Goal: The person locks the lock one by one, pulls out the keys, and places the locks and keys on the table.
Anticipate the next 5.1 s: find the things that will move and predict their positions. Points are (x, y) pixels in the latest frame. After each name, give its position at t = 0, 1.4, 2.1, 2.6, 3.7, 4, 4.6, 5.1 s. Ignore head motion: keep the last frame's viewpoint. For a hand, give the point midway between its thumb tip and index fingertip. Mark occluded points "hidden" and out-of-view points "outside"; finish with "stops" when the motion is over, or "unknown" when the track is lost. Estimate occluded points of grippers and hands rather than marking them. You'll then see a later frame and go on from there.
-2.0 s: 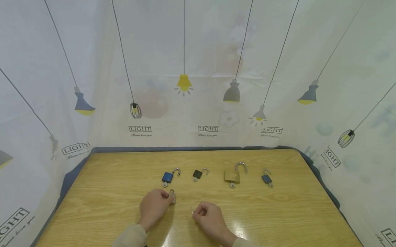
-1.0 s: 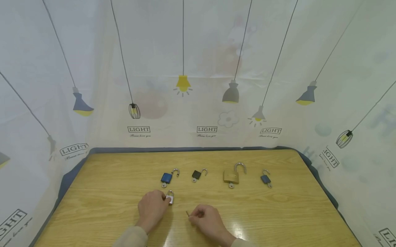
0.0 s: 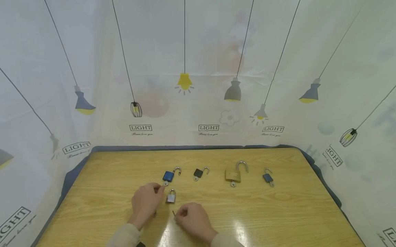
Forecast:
left hand: (166, 184) (160, 185) (159, 186) (159, 186) (164, 179) (167, 174) (171, 176) (171, 177)
right hand: (178, 214) (174, 209) (173, 208) (173, 208) (207, 196) (214, 194) (220, 192) (221, 192)

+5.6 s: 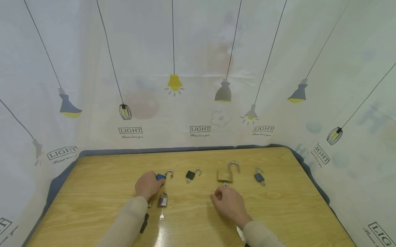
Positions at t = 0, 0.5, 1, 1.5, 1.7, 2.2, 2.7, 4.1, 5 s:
larger blue padlock: (161, 178) (161, 179) (161, 178) (159, 178) (157, 177) (165, 179) (182, 187) (192, 196) (196, 198)
round-headed silver key: hidden hidden hidden hidden hidden hidden (181, 196) (192, 205) (195, 207)
left hand: (163, 180) (163, 181) (164, 181) (162, 179) (161, 177) (167, 176) (184, 183) (194, 191) (197, 194)
right hand: (213, 193) (211, 193) (212, 193) (212, 191) (212, 192) (211, 190) (210, 184) (203, 178) (196, 181)

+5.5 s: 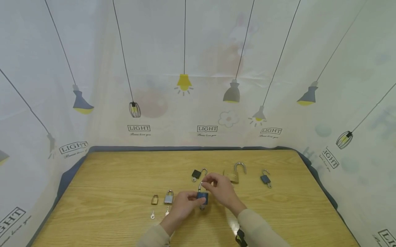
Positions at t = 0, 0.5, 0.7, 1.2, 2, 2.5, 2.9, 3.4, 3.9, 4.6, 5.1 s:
larger blue padlock: (202, 198) (203, 198) (203, 198) (204, 198) (205, 199) (204, 200) (203, 200) (199, 194) stops
left hand: (205, 195) (206, 194) (207, 194) (208, 194) (207, 196) (207, 197) (206, 195) (202, 191) (200, 188) stops
right hand: (202, 180) (203, 180) (203, 180) (205, 183) (205, 185) (204, 185) (206, 184) (208, 190) (201, 199) stops

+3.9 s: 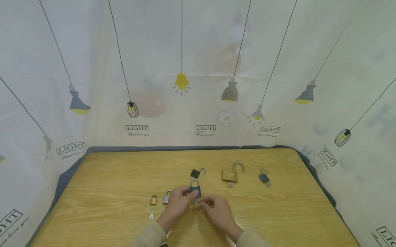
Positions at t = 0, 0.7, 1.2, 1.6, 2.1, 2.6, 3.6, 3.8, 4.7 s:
larger blue padlock: (196, 191) (196, 191) (196, 192) (196, 192) (196, 192) (196, 192) (193, 187) (192, 188) (186, 195)
left hand: (199, 187) (199, 186) (198, 187) (198, 187) (198, 187) (199, 187) (195, 183) (195, 183) (188, 192)

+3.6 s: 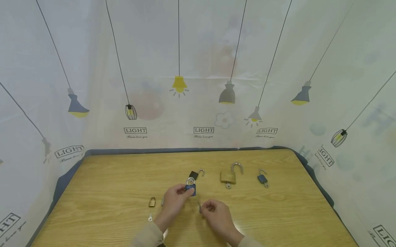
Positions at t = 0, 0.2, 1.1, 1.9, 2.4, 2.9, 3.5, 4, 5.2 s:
larger blue padlock: (191, 189) (190, 189) (184, 197) (183, 199) stops
round-headed silver key: (200, 207) (201, 206) (202, 207) (200, 208) (199, 208) (193, 210) (183, 214) stops
left hand: (194, 184) (193, 185) (186, 194) (183, 194) (182, 195) (181, 195) (172, 188) stops
right hand: (201, 205) (202, 204) (203, 205) (201, 206) (199, 206) (195, 209) (186, 212) stops

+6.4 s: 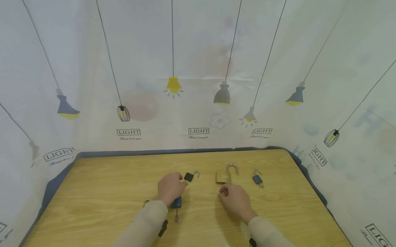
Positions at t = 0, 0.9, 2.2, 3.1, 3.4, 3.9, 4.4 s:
black padlock with key: (189, 177) (190, 176) (190, 178) (196, 191) (198, 195) stops
left hand: (186, 178) (190, 176) (191, 177) (196, 187) (198, 191) stops
right hand: (219, 191) (220, 190) (218, 193) (212, 181) (207, 180) (205, 179) (202, 182)

